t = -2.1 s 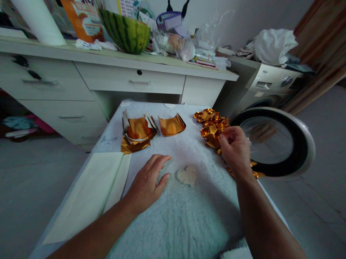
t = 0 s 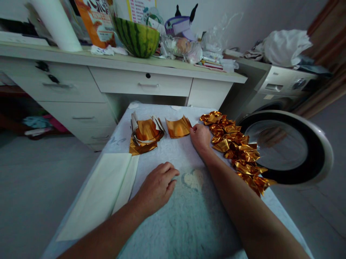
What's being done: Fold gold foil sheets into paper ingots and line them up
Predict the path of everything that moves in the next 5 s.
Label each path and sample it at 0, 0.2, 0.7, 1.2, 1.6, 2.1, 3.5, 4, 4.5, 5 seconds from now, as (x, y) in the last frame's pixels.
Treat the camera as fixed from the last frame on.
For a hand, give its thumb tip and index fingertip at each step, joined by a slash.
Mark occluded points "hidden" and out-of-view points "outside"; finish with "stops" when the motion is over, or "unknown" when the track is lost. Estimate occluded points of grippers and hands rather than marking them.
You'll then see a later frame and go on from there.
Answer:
gold foil sheet with white back: (178, 127) (179, 127) (183, 135) (184, 145) (182, 148) (191, 165) (179, 170) stops
left hand: (174, 181)/(181, 178) (174, 180)/(181, 178) (175, 176)/(179, 175) (167, 163)/(157, 147) (163, 155)/(162, 149) (162, 156)/(165, 153) (169, 167)/(173, 159) (171, 162)/(171, 159) (171, 165)/(170, 167) (170, 165)/(169, 167)
right hand: (192, 129)/(192, 131) (194, 131)/(193, 132) (202, 134)/(198, 136) (205, 144)/(204, 147) (205, 146)/(205, 147) (208, 157)/(211, 155) (186, 166)/(187, 166) (186, 161)/(191, 162) (188, 161)/(189, 151) (188, 158)/(192, 162)

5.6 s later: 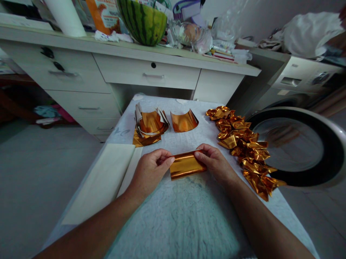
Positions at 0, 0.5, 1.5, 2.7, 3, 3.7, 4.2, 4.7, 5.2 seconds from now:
gold foil sheet with white back: (187, 165) (186, 165) (185, 166) (179, 170) (179, 170) (178, 170) (174, 171) (174, 172) (176, 170)
left hand: (174, 158)/(174, 160) (174, 158)/(173, 160) (171, 161)/(172, 165) (170, 164)/(176, 166) (175, 166)/(176, 167) (176, 180)/(177, 166) (175, 177)/(175, 167) (171, 169)/(172, 172) (176, 178)/(172, 171)
right hand: (194, 153)/(197, 157) (194, 154)/(197, 157) (190, 157)/(194, 151) (188, 161)/(184, 165) (183, 167)/(185, 164) (180, 172)/(184, 164) (176, 173)/(176, 174) (178, 176)/(172, 170) (179, 180)/(175, 179)

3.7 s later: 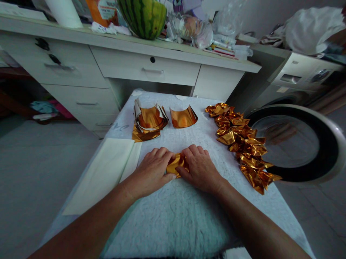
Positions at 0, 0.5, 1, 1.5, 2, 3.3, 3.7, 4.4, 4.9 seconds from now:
gold foil sheet with white back: (177, 165) (173, 166) (173, 167) (175, 164) (179, 163) (181, 165) (182, 161) (183, 158) (182, 155)
left hand: (175, 175)/(175, 161) (174, 172)/(174, 162) (170, 164)/(171, 166) (174, 173)/(171, 166) (169, 175)/(170, 168) (169, 176)/(170, 171) (176, 175)/(176, 176) (175, 167)/(174, 172) (172, 165)/(174, 168)
right hand: (178, 167)/(183, 159) (175, 168)/(175, 168) (176, 170)/(170, 165) (178, 174)/(174, 173) (181, 204)/(173, 178) (191, 177)/(187, 174) (189, 171)/(187, 175) (185, 167)/(184, 169) (196, 162)/(195, 163)

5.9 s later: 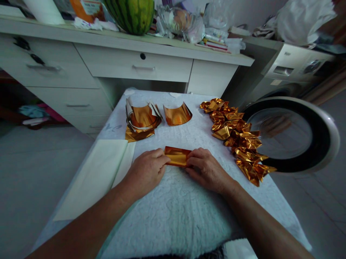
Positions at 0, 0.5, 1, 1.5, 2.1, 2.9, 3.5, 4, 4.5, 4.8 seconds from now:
left hand: (164, 163)/(169, 166) (166, 163)/(164, 167) (163, 161)/(162, 168) (161, 162)/(161, 168) (161, 162)/(160, 168) (162, 162)/(166, 162) (167, 179)/(173, 166) (168, 181)/(175, 167) (168, 175)/(179, 165) (169, 174)/(179, 165)
right hand: (187, 169)/(186, 170) (187, 163)/(188, 167) (188, 161)/(190, 165) (188, 162)/(190, 165) (187, 161)/(191, 166) (187, 161)/(191, 165) (187, 161)/(191, 166) (187, 161)/(191, 165) (192, 161)/(194, 160) (194, 161)/(192, 163)

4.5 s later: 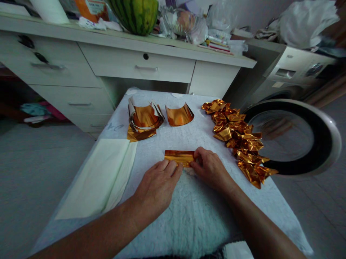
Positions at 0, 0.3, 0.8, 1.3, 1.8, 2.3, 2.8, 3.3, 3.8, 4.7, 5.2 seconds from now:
left hand: (169, 176)/(180, 166) (170, 175)/(180, 166) (166, 177)/(174, 169) (161, 180)/(170, 168) (163, 180)/(171, 168) (162, 180)/(171, 168) (162, 181)/(172, 167) (157, 181)/(169, 167) (161, 173)/(167, 171) (165, 167)/(163, 157) (167, 156)/(168, 160)
right hand: (193, 162)/(195, 161) (196, 162)/(194, 163) (185, 160)/(182, 161) (173, 162)/(180, 158) (185, 163)/(189, 154) (197, 163)/(199, 151) (193, 158)/(193, 153) (178, 164)/(179, 162) (183, 166)/(188, 145) (187, 166)/(190, 163) (187, 158)/(191, 157)

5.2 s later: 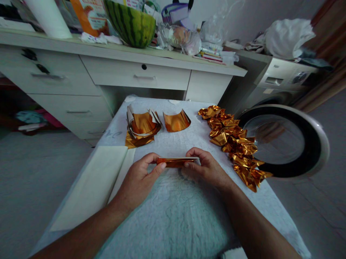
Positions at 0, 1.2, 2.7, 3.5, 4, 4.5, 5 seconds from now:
gold foil sheet with white back: (176, 162) (174, 169) (175, 169) (175, 165) (162, 169) (169, 164) (170, 170)
left hand: (165, 162)/(165, 166) (163, 160)/(164, 154) (163, 166)/(169, 166) (176, 175)/(182, 162) (167, 161)/(163, 162) (163, 157)/(162, 152) (162, 164)/(159, 151)
right hand: (184, 164)/(188, 162) (184, 158)/(185, 156) (186, 160)/(185, 153) (182, 163)/(183, 162) (177, 177)/(169, 176) (184, 157)/(188, 163) (183, 164)/(185, 164)

